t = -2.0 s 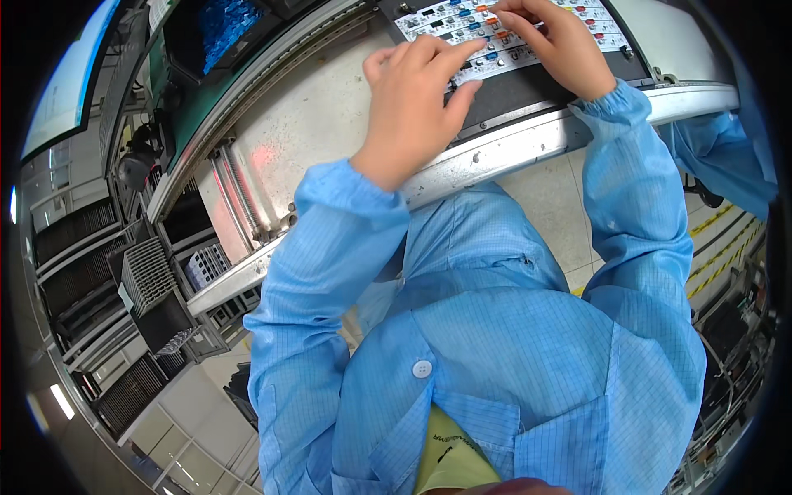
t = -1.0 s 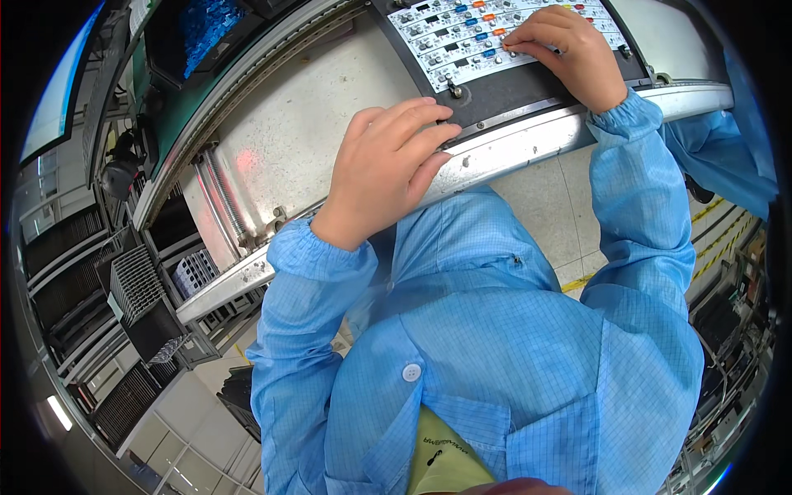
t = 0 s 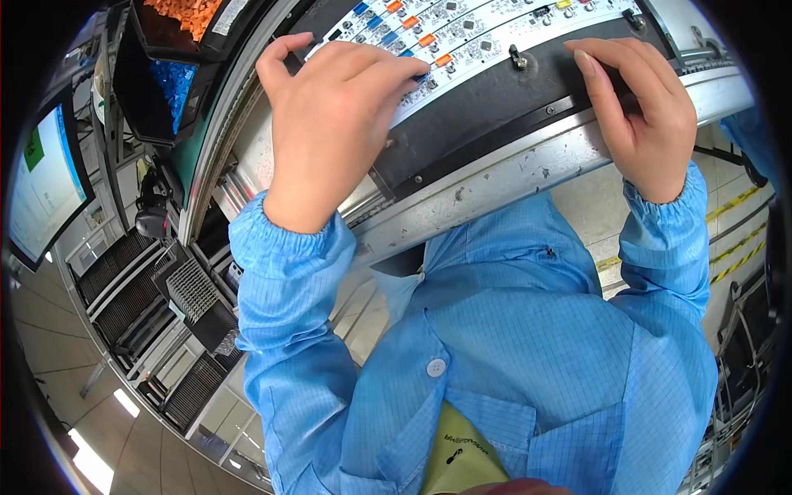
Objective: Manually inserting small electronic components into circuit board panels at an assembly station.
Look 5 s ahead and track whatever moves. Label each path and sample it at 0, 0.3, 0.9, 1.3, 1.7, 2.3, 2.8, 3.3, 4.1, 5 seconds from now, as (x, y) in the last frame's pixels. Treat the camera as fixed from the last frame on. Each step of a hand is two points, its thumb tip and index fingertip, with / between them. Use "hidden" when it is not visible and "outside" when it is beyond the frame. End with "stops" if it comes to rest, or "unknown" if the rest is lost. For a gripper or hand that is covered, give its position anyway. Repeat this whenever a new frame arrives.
black carrier tray with populated circuit board: (474, 43) (474, 43) (474, 43) (474, 43) (474, 43) (474, 43) (482, 7) stops
small blue component: (420, 77) (421, 73) (425, 66) (427, 61) (432, 59) (446, 45) (456, 35) hidden hidden hidden
left hand: (402, 83)/(415, 73) (404, 80)/(414, 72) (419, 74)/(425, 70) (413, 71)/(412, 64) (420, 67)/(421, 63) (429, 93)/(437, 65) (390, 223)/(357, 203) (408, 256)/(372, 254) (419, 222)/(404, 203) (417, 211)/(409, 207)

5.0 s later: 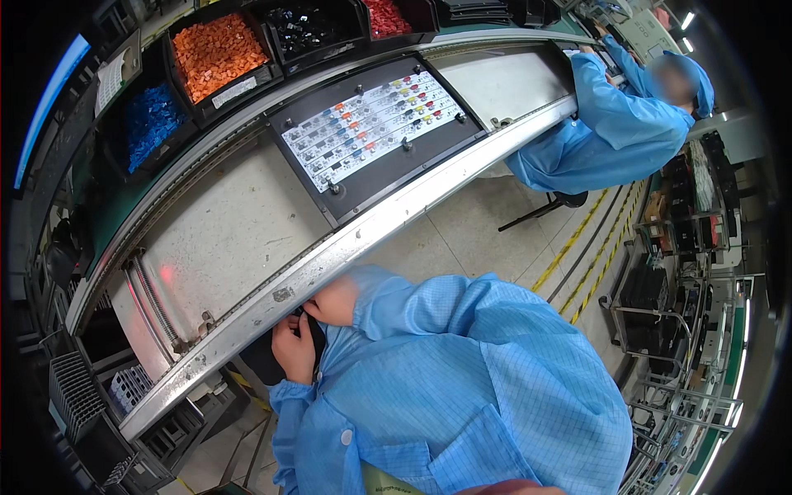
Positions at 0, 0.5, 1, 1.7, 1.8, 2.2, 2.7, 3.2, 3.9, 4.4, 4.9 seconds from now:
black carrier tray with populated circuit board: (371, 130) (371, 130) (371, 130) (371, 130) (371, 130) (371, 130) (535, 65) (534, 66) (553, 70) (550, 70) (547, 66)
left hand: (303, 317)/(295, 315) (304, 316)/(296, 314) (311, 308)/(299, 314) (303, 315)/(294, 324) (304, 313)/(295, 322) (301, 318)/(292, 323) (313, 337)/(312, 324) outside/(401, 333) (495, 282)/(532, 113) (427, 196)/(416, 164) (389, 183)/(391, 179)
right hand: (303, 304)/(305, 293) (305, 303)/(304, 295) (313, 350)/(310, 338) (451, 112)/(454, 112) (473, 104)/(478, 101) (473, 113)/(483, 107) (501, 106)/(531, 93) (519, 97)/(526, 95) (526, 95)/(533, 94) (525, 100)/(536, 100) (524, 93)/(539, 91)

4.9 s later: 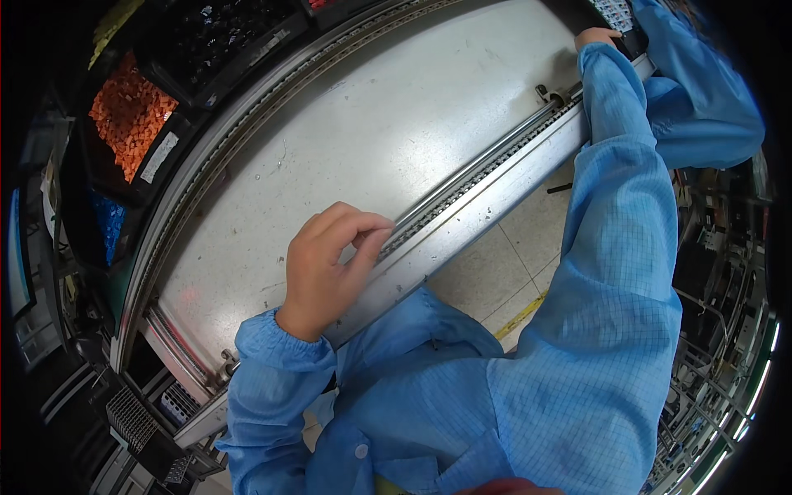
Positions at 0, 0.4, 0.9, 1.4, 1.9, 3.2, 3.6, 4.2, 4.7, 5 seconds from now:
black slotted carrier tray: hidden hidden hidden hidden hidden outside outside (191, 346) (212, 296) (203, 308)
left hand: (380, 233)/(384, 225) (379, 231)/(382, 226) (382, 231)/(385, 226) (387, 225)/(391, 216) (351, 287)/(340, 264) outside outside (243, 358)/(226, 348) (176, 352)/(168, 346) (166, 368)/(163, 363)
right hand: (580, 42)/(599, 41) (577, 38)/(601, 36) (580, 37)/(604, 36) (517, 53)/(529, 28) (445, 118)/(454, 106) (234, 399)/(228, 405) (243, 407)/(234, 398) (236, 268)/(227, 248) (246, 254)/(244, 242) (239, 265)/(240, 248)

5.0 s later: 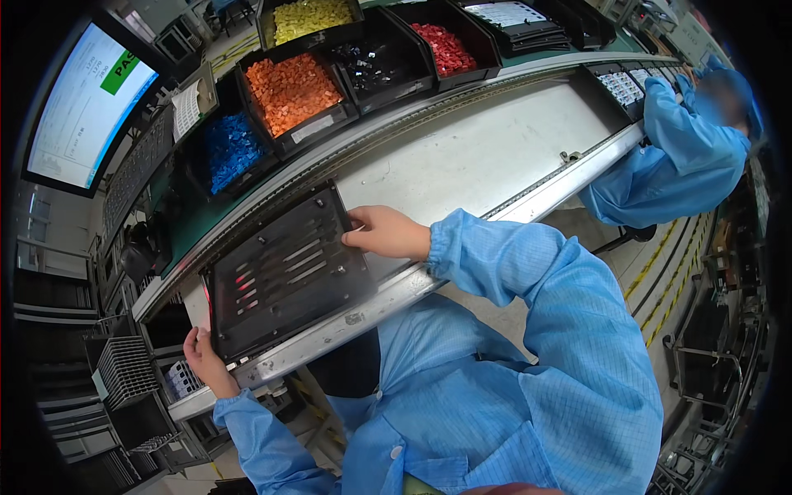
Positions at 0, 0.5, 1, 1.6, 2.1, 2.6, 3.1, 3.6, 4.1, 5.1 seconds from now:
black slotted carrier tray: (285, 272) (275, 261) (290, 265) (302, 249) (311, 239) (309, 232) (300, 246) (276, 285) stops
white circuit board panel: hidden hidden hidden hidden hidden hidden (115, 377) (201, 321) (195, 274) (234, 290)
left hand: (201, 331)/(196, 327) (194, 340)/(190, 335) (215, 332)/(204, 330) (232, 322)/(218, 319) (148, 376)/(136, 373) (124, 396)/(119, 392) (116, 410)/(111, 409) (139, 332)/(144, 332) (157, 306)/(163, 301) (187, 315)/(191, 305)
right hand: (342, 239)/(340, 232) (345, 233)/(336, 205) (360, 231)/(349, 210) (364, 211)/(356, 194) (375, 187)/(372, 169) (369, 185)/(366, 174) (369, 204)/(369, 187) (280, 272)/(270, 265) (234, 217)/(240, 216) (355, 231)/(339, 225)

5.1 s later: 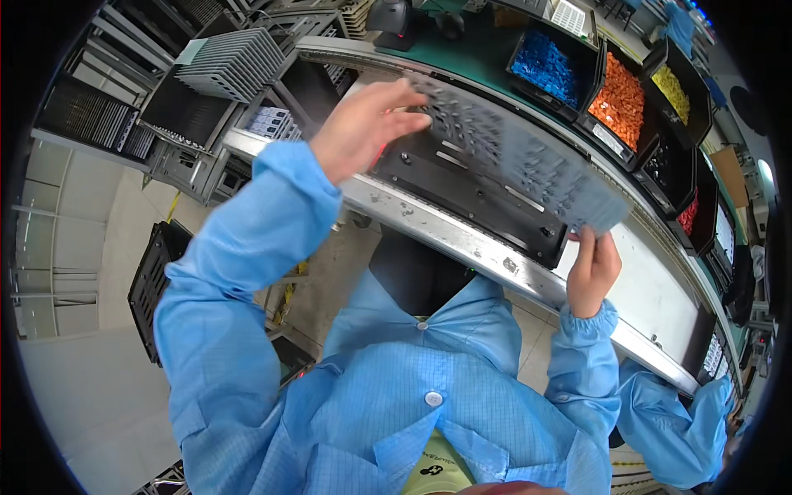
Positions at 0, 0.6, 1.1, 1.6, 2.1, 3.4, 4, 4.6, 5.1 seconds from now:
black slotted carrier tray: (476, 188) (476, 188) (476, 188) (492, 171) (499, 174) stops
white circuit board panel: (520, 155) (495, 162) (495, 162) stops
left hand: (406, 99)/(412, 99) (457, 184)/(475, 178) (457, 176)/(473, 170) (402, 130)/(395, 114) (429, 123)/(432, 100) (491, 186)/(516, 159) (442, 153)/(445, 139) (235, 302)/(234, 298) (264, 430)/(264, 425)
right hand: (580, 228)/(578, 213) (563, 209)/(576, 196) (567, 204)/(591, 186) (561, 205)/(558, 198) (570, 192)/(578, 179) (557, 228)/(565, 207) (582, 203)/(584, 198) (594, 180)/(594, 175) (597, 164)/(599, 156)

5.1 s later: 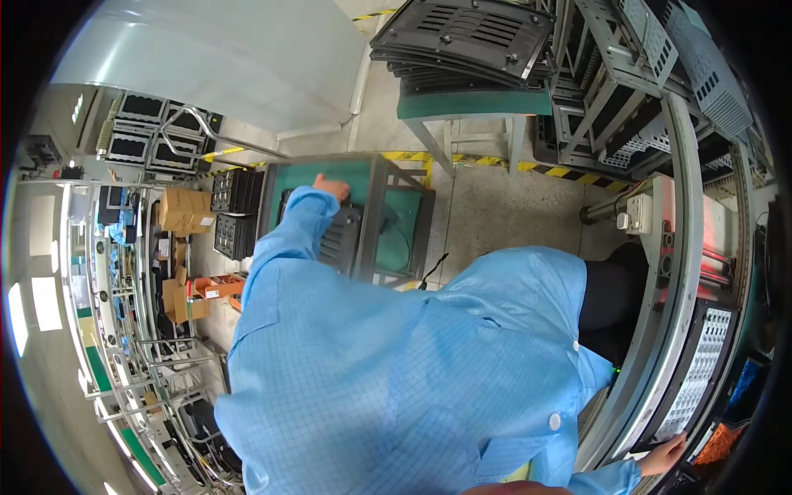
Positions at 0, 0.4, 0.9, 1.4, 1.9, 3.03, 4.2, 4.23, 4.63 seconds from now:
black slotted carrier tray: (329, 233) (305, 258) (352, 159) (451, 8) (493, 19) stops
handful of small black components: hidden hidden hidden hidden hidden (686, 473) (681, 426) (682, 424) (690, 398)
left hand: (336, 197)/(340, 193) (287, 232)/(297, 221) (311, 142)/(333, 120) outside (659, 171)/(673, 190) (722, 296)/(719, 307) (698, 383)/(700, 384) stops
right hand: (683, 436)/(685, 434) (694, 408)/(698, 404) (673, 426)/(678, 419) (669, 425)/(671, 422) (673, 422)/(673, 424) (688, 477)/(689, 473) (687, 429)/(693, 411) (687, 427)/(692, 409) (691, 407)/(691, 389)

